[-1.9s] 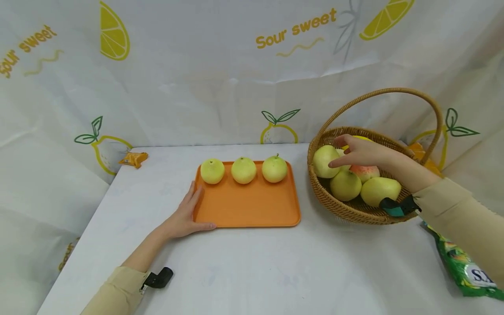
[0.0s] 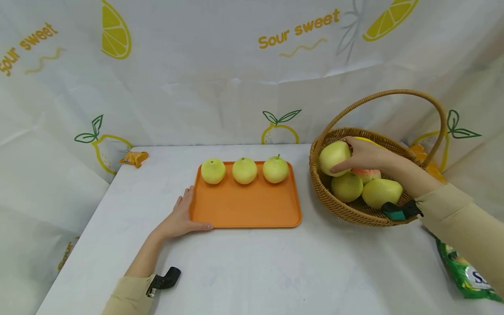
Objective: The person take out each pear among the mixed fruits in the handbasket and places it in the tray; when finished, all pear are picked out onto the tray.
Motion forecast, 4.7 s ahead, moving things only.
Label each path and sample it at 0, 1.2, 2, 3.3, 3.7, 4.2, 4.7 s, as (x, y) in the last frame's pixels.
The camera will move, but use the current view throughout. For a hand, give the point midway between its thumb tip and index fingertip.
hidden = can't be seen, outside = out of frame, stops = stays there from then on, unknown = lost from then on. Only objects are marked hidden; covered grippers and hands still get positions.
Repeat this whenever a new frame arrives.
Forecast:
pale yellow-green pear: (335, 158) (343, 167) (312, 172) (259, 198) (243, 201) (227, 202) (212, 203)
right hand: (342, 155) (351, 164) (317, 169) (263, 197) (246, 201) (230, 203) (218, 203)

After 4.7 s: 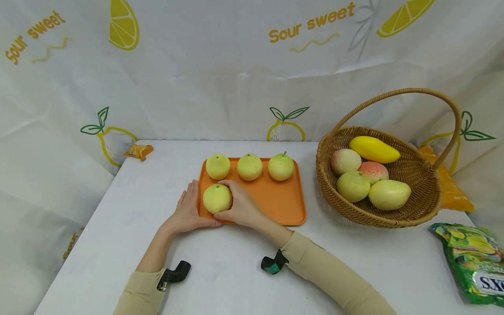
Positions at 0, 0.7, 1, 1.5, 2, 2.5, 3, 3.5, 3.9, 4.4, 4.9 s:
right hand: (222, 199) (219, 199) (224, 200) (245, 202) (260, 206) (274, 211) (288, 218) (314, 210) (342, 189) (356, 180) (364, 183)

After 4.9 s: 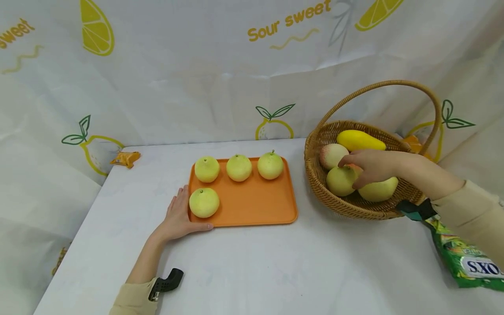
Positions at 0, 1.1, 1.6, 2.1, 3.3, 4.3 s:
pale yellow-green pear: (342, 180) (331, 182) (330, 177) (337, 165) (349, 173) (320, 176)
right hand: (352, 177) (334, 184) (332, 182) (336, 166) (357, 171) (326, 176)

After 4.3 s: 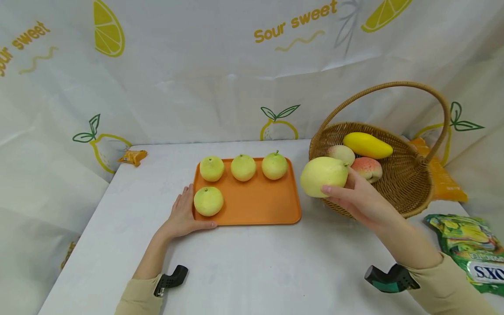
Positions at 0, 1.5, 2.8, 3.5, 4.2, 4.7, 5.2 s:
pale yellow-green pear: (324, 177) (278, 202) (251, 205) (244, 202) stops
right hand: (330, 177) (282, 200) (254, 202) (246, 199) (248, 201) (265, 201) (285, 199)

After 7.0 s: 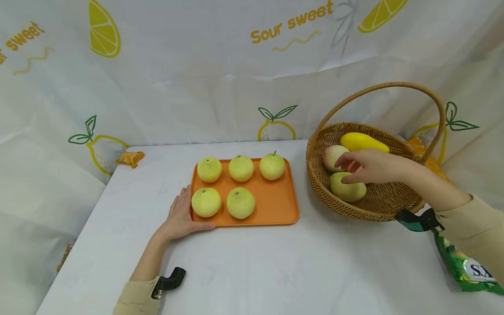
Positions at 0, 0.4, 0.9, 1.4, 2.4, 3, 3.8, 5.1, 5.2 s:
pale yellow-green pear: (347, 187) (347, 187) (346, 187) (344, 186) (341, 170) (339, 167) (310, 174) (282, 199) (281, 199)
right hand: (345, 176) (351, 179) (349, 187) (346, 188) (347, 168) (348, 163) (315, 170) (285, 196) (285, 197)

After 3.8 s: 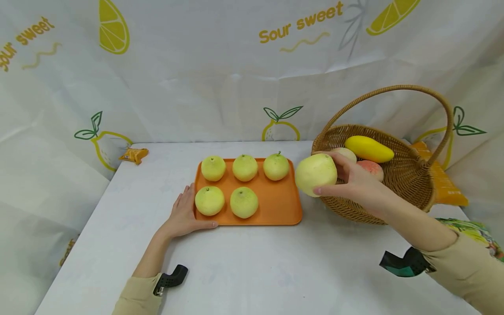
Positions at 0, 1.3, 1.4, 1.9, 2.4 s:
pale yellow-green pear: (316, 175) (287, 199) (285, 200) (282, 203) (281, 204)
right hand: (320, 172) (289, 197) (289, 198) (286, 201) (284, 203)

